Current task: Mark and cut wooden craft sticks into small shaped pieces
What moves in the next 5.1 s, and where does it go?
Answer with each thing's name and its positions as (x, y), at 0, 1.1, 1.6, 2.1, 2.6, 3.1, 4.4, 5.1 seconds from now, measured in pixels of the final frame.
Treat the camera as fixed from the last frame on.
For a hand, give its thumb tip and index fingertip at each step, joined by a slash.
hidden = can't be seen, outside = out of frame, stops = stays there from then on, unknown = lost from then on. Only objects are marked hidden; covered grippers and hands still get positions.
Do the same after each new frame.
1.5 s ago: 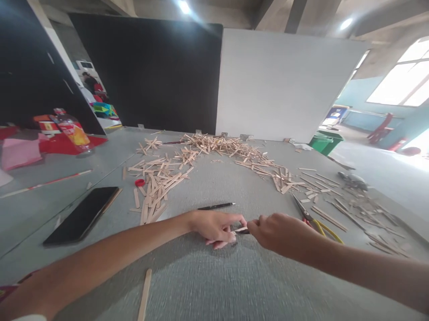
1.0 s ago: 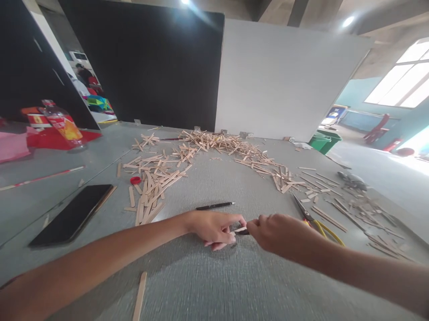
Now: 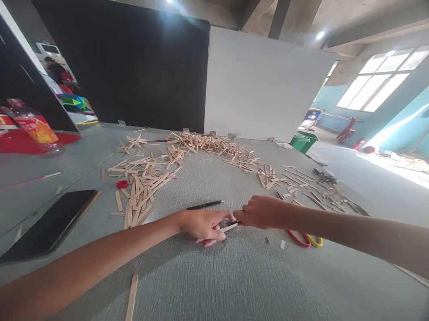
yellow and black utility knife: (239, 223) (239, 227) (251, 221) (251, 217) (250, 217) (249, 213) (249, 220) (249, 213)
marked wooden craft stick: (227, 228) (224, 225) (230, 211) (232, 205) (231, 204) (228, 199) stops
left hand: (226, 244)/(236, 229) (232, 243)/(235, 227) (237, 221)/(234, 214) (235, 205)/(231, 211) (224, 206)/(226, 216) (222, 204)/(223, 214) (226, 205)/(226, 216) (226, 207)/(224, 218)
right hand: (242, 220)/(243, 218) (255, 226)/(245, 227) (261, 222)/(252, 217) (259, 220)/(252, 212) (260, 221)/(250, 206) (262, 219)/(252, 213) (264, 222)/(253, 220) (258, 219)/(253, 216)

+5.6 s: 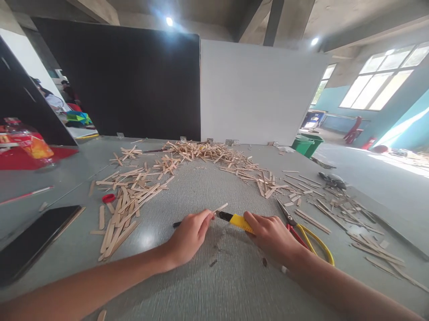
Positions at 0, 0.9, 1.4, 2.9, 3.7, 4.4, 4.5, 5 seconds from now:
yellow and black utility knife: (241, 222) (244, 236) (246, 243) (265, 236) (254, 234) (249, 237) (251, 233) (248, 233)
marked wooden craft stick: (219, 210) (223, 224) (226, 230) (232, 227) (229, 242) stops
left hand: (212, 218)/(215, 228) (220, 234)/(227, 221) (221, 244)/(230, 229) (226, 231)/(228, 237) (226, 240)/(217, 253) (221, 246)/(215, 256) stops
right hand: (250, 226)/(247, 227) (262, 237)/(251, 232) (269, 243)/(262, 248) (271, 247)/(269, 244) (254, 238)/(250, 250) (249, 239)/(258, 255) (250, 235)/(252, 249) (245, 234)/(262, 252)

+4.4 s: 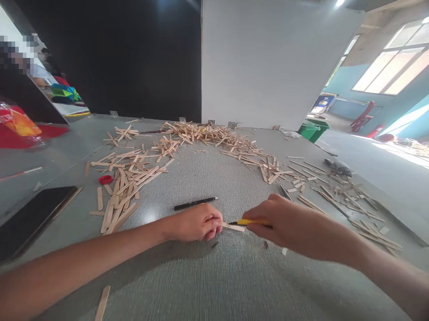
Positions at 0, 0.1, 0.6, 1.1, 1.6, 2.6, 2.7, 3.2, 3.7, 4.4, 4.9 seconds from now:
yellow and black utility knife: (253, 222) (255, 218) (260, 217) (240, 221) (247, 225) hidden hidden (252, 231) (255, 241) stops
marked wooden craft stick: (231, 226) (230, 226) (231, 226) (229, 225) (229, 225) (224, 200) (223, 196) (229, 181) (230, 184) (224, 176) (229, 187)
scissors with red and yellow handles: (290, 198) (290, 198) (290, 198) (290, 198) (290, 198) (290, 198) (290, 198) (290, 198) (280, 200) (269, 202) (265, 198)
left hand: (222, 228)/(216, 237) (223, 226)/(216, 237) (222, 227)/(216, 237) (220, 227)/(215, 237) (221, 224)/(216, 237) (218, 203)/(218, 217) (218, 199)/(219, 213) (217, 187)/(215, 213) (219, 189)/(214, 217) (213, 183)/(216, 209) (216, 192)/(214, 217)
right hand: (252, 223)/(260, 238) (253, 219)/(254, 232) (248, 218)/(265, 236) (247, 222)/(259, 235) (249, 228)/(245, 232) unknown

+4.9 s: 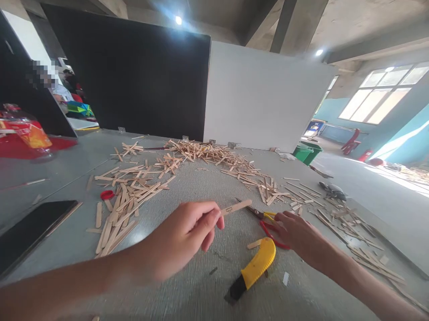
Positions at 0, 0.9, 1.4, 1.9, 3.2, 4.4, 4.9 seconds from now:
yellow and black utility knife: (256, 267) (251, 245) (248, 247) (248, 247) (253, 259) (255, 269) hidden
marked wooden craft stick: (233, 209) (223, 253) (223, 253) (224, 253) (224, 253) (223, 251) (201, 185)
left hand: (221, 212)/(218, 238) (217, 250)/(207, 261) (218, 249)/(208, 260) (219, 250)/(208, 260) (215, 250)/(208, 260) (225, 248)/(208, 258) (216, 192)/(219, 207)
right hand: (268, 228)/(268, 229) (257, 258)/(244, 244) (257, 261)/(243, 246) (258, 262)/(244, 246) (268, 268)/(236, 249) (264, 263)/(234, 247) (304, 217)/(271, 190)

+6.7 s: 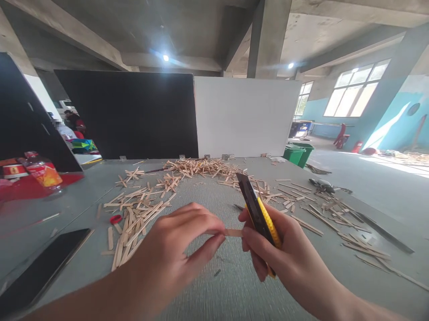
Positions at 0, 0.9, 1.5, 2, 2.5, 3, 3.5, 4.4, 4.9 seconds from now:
yellow and black utility knife: (260, 218) (253, 223) (252, 224) (253, 221) (254, 222) (258, 214) (254, 228) (247, 251) (252, 254)
marked wooden craft stick: (231, 233) (228, 239) (228, 241) (227, 234) (233, 234) (224, 225) (214, 214) (223, 248) (227, 253)
left hand: (220, 232)/(226, 238) (210, 242)/(218, 256) (205, 241)/(218, 258) (214, 229)/(216, 242) (217, 243)/(230, 247) (213, 229)/(222, 234) (207, 218)/(210, 228) (220, 252)/(215, 254) (221, 249)/(214, 257)
right hand: (239, 224)/(238, 224) (233, 234)/(233, 230) (233, 232)/(232, 228) (236, 221)/(237, 223) (236, 220)/(236, 222) (243, 208)/(239, 217) (263, 235)/(239, 213) (244, 256)/(229, 246) (248, 263)/(232, 250)

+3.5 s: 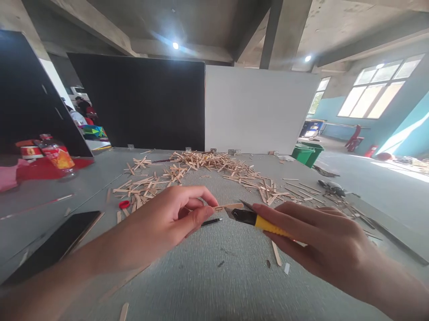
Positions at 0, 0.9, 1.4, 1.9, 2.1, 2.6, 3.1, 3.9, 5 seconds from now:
yellow and black utility knife: (266, 224) (251, 245) (256, 249) (257, 253) (257, 253) (259, 252) (258, 253) (254, 251) (240, 249)
marked wooden craft stick: (225, 207) (227, 240) (231, 246) (233, 252) stops
left hand: (218, 210)/(219, 220) (224, 244)/(219, 245) (225, 241)/(218, 248) (231, 253)/(219, 259) (231, 252)/(219, 259) (230, 254)/(221, 259) (231, 253)/(220, 259) (230, 254)/(224, 257) (226, 259)/(226, 259)
right hand: (274, 231)/(253, 207) (248, 250)/(233, 239) (252, 257)/(236, 243) (256, 262)/(237, 250) (256, 262)/(237, 250) (258, 261)/(238, 248) (255, 262)/(238, 247) (267, 257)/(236, 246) (264, 252)/(238, 250)

